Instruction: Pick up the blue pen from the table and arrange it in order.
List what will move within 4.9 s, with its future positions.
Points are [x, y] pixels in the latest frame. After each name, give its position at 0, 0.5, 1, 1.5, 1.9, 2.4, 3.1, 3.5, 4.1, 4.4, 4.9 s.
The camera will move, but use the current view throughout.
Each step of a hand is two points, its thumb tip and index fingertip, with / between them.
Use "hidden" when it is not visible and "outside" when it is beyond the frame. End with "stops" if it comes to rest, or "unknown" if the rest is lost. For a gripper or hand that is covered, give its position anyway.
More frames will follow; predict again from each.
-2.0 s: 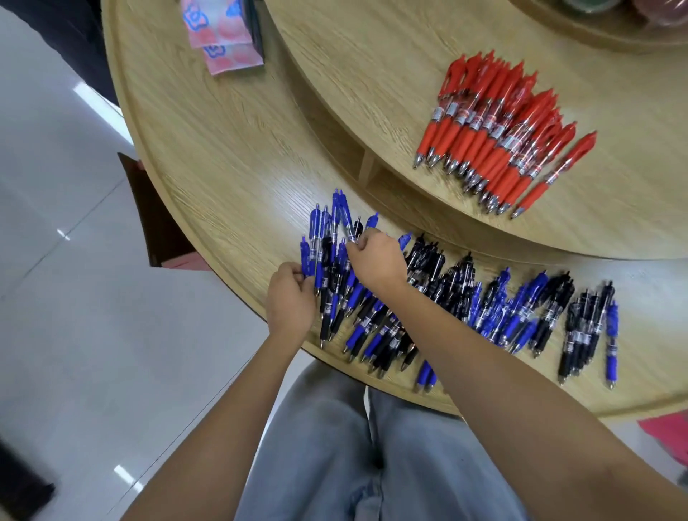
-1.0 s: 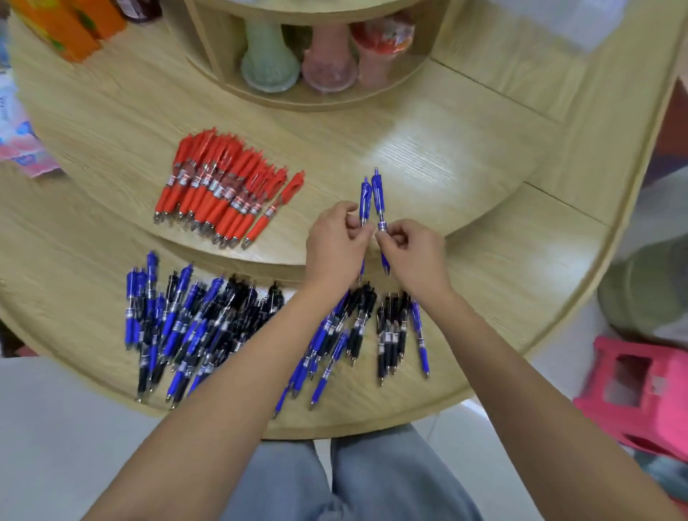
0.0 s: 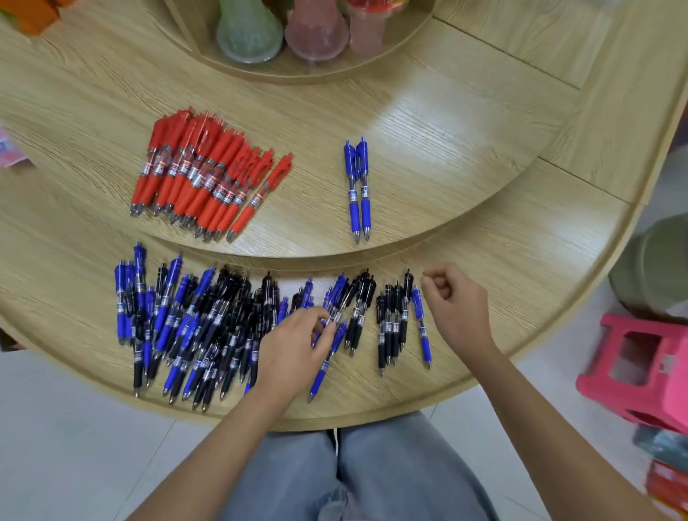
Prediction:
blue pen: hidden [301, 314] [330, 282] [335, 193] stops
blue pen: [421, 327] [417, 321] [425, 293] [379, 187] stops
blue pen: hidden hidden hidden hidden hidden [323, 323] [322, 319] [317, 321] [322, 220] [332, 192] [332, 196]
blue pen: [327, 362] [327, 362] [327, 362] [327, 362] [327, 362] [331, 356] [348, 361] [353, 345] [403, 213] [386, 188] [385, 190]
left hand: [331, 318]/[328, 313] [336, 303]/[318, 301] [338, 281]/[329, 277] [344, 171]/[326, 177] [313, 222]/[318, 223] [316, 350]/[311, 325] [315, 335]/[309, 317] [319, 336]/[315, 319] [336, 221]/[316, 198] [345, 193]/[321, 178] [335, 194]/[322, 169]
right hand: [425, 276]/[422, 273] [419, 313]/[426, 316] [419, 283]/[420, 265] [378, 168]/[383, 168] [404, 199]/[398, 191] [328, 353]/[336, 355] [343, 357]/[352, 364] [350, 347]/[355, 340] [400, 205]/[404, 197] [384, 181]/[388, 178] [396, 192]/[392, 183]

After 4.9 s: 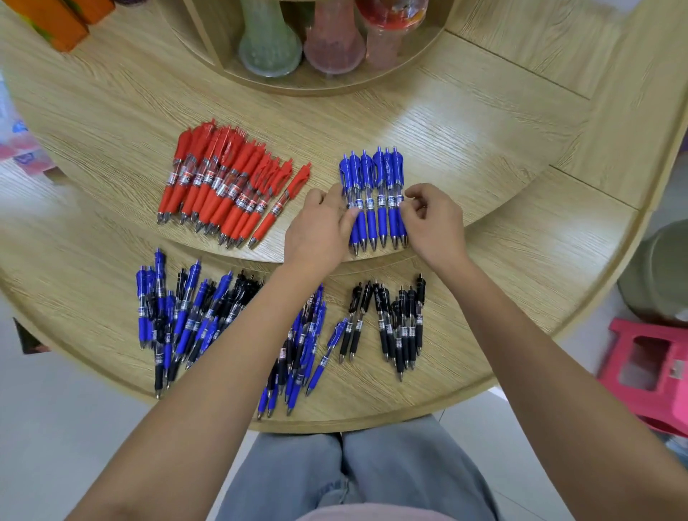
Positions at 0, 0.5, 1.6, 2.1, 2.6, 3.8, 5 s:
blue pen: hidden [300, 373] [313, 267] [341, 207] [334, 210] [334, 210] [331, 204]
blue pen: [327, 357] [324, 354] [379, 267] [379, 201] [374, 201] hidden hidden
blue pen: hidden hidden hidden [315, 328] [315, 328] [321, 324] [334, 209]
blue pen: hidden hidden [320, 346] [320, 346] [320, 346] [339, 350] [400, 200]
left hand: [353, 203]/[340, 179] [322, 385]/[311, 381] [320, 248]/[315, 237] [346, 199]/[330, 175] [317, 265]/[321, 257] [337, 299]/[329, 286] [333, 192]/[315, 181]
right hand: [412, 201]/[407, 191] [328, 348]/[334, 358] [377, 258]/[381, 252] [370, 191]/[380, 190] [386, 234]/[385, 228] [337, 352]/[343, 355] [393, 199]/[398, 189]

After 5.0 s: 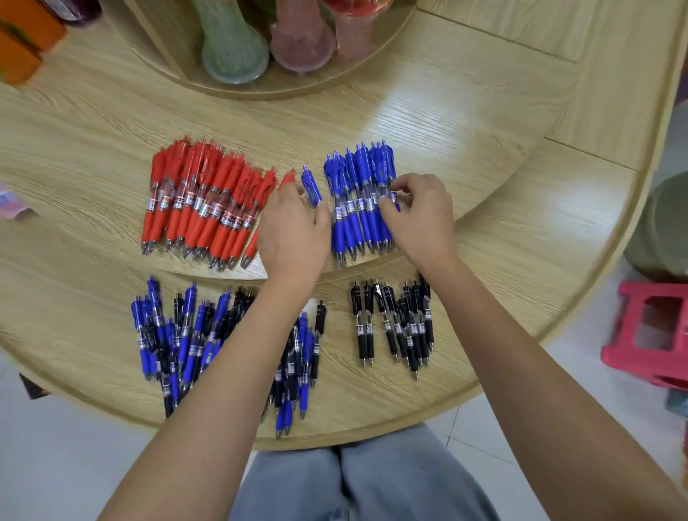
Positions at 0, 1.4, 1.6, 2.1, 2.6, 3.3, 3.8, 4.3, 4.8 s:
blue pen: [321, 209] [343, 205] [343, 205] [343, 205] [343, 205] hidden hidden hidden hidden
blue pen: [325, 215] [353, 202] hidden hidden hidden hidden hidden hidden hidden
blue pen: hidden hidden hidden [309, 352] [314, 349] [339, 214] [346, 203] [340, 208] [340, 208]
blue pen: [305, 374] [305, 374] [305, 374] [309, 374] [323, 361] [409, 206] [399, 189] stops
left hand: [322, 197]/[300, 187] [290, 329]/[298, 316] [301, 316]/[299, 296] [313, 334]/[307, 312] [324, 334]/[323, 314] [341, 178]/[325, 161] [352, 185]/[334, 162] [324, 195]/[339, 178] [244, 337]/[253, 326]
right hand: [385, 196]/[390, 185] [349, 322]/[345, 314] [307, 347]/[313, 323] [307, 367]/[323, 323] [326, 354]/[342, 324] [404, 167]/[410, 158] [402, 174]/[400, 160] [412, 179]/[404, 173] [307, 344]/[302, 336]

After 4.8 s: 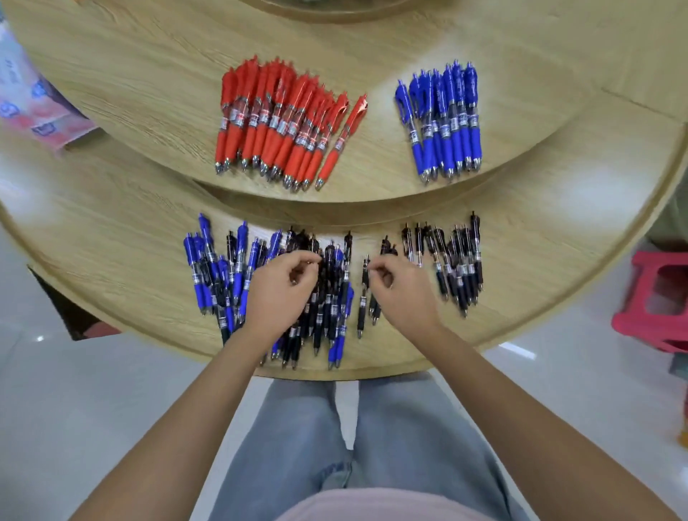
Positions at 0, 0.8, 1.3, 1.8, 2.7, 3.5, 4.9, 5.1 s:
blue pen: hidden [335, 287] [343, 284] [363, 281] [409, 138] [403, 128] stops
blue pen: [343, 325] [353, 320] [366, 313] [391, 291] [514, 133] [486, 119] stops
left hand: [313, 263]/[321, 254] [348, 262]/[337, 241] [354, 265]/[335, 255] [366, 274]/[358, 264] [417, 130]/[404, 129] [395, 143]/[404, 132] [266, 310]/[252, 299] [262, 310]/[251, 301]
right hand: [373, 273]/[365, 267] [351, 312]/[366, 305] [368, 312]/[372, 314] [389, 291]/[394, 295] [513, 130]/[512, 122] [508, 123]/[497, 116] [344, 317]/[354, 325] [346, 315]/[356, 322]

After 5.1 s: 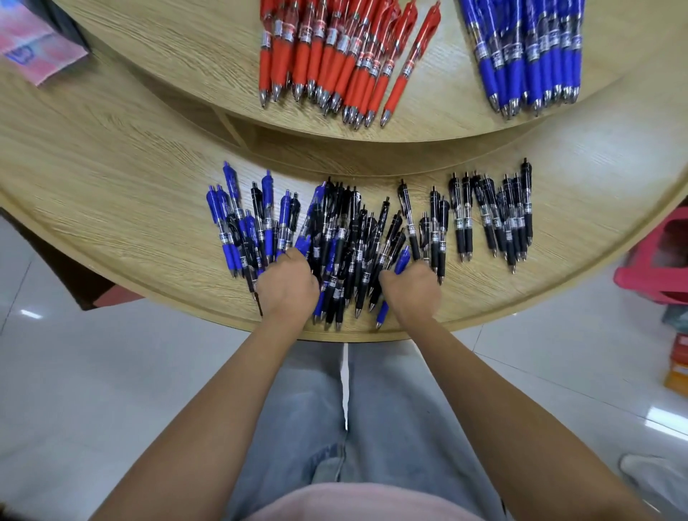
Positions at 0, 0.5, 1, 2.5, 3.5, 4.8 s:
blue pen: [304, 236] [338, 251] [518, 54] [501, 57] [501, 57] hidden
blue pen: [392, 289] [422, 258] [569, 71] [548, 51] hidden hidden
blue pen: hidden hidden hidden [312, 221] [297, 226] [544, 34]
blue pen: hidden hidden hidden [335, 274] [334, 268] [618, 49]
left hand: [303, 271]/[290, 261] [360, 238]/[338, 205] [556, 27]/outside [332, 224]/[340, 221] [305, 254]/[289, 260] [543, 59]/[527, 69]
right hand: [392, 274]/[402, 280] [422, 247]/[428, 234] [575, 52]/[576, 35] [385, 239]/[380, 244] [331, 277]/[345, 276] [609, 50]/[609, 34]

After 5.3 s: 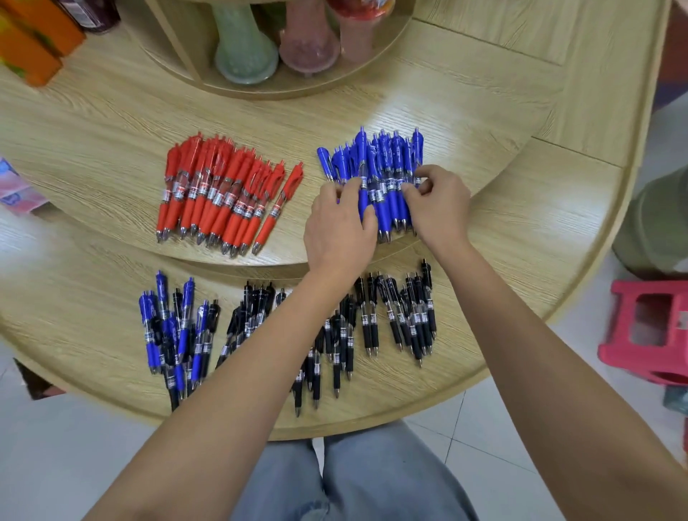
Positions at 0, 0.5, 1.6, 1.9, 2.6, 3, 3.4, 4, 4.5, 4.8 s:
blue pen: [410, 188] [382, 189] hidden hidden hidden hidden hidden hidden hidden hidden
blue pen: [185, 320] [185, 320] [174, 319] [164, 324] [376, 206] [393, 178] [388, 179] hidden hidden hidden
blue pen: [199, 344] [199, 344] [207, 342] [204, 338] [411, 210] [413, 181] [408, 183] [408, 183] hidden hidden
left hand: [369, 202]/[354, 174] [281, 282]/[290, 268] [175, 325]/[171, 329] [164, 338]/[157, 341] [381, 210]/[375, 215] [399, 178]/[382, 177] [390, 183]/[390, 179] [164, 312]/[166, 311] [141, 345]/[136, 339] [141, 342]/[136, 337]
right hand: [410, 178]/[416, 167] [346, 230]/[335, 228] [209, 346]/[213, 349] [200, 338]/[201, 344] [410, 208]/[407, 207] [414, 170]/[415, 175] [420, 166]/[412, 166] [208, 292]/[199, 295] [179, 343]/[179, 344] [171, 343]/[185, 336]

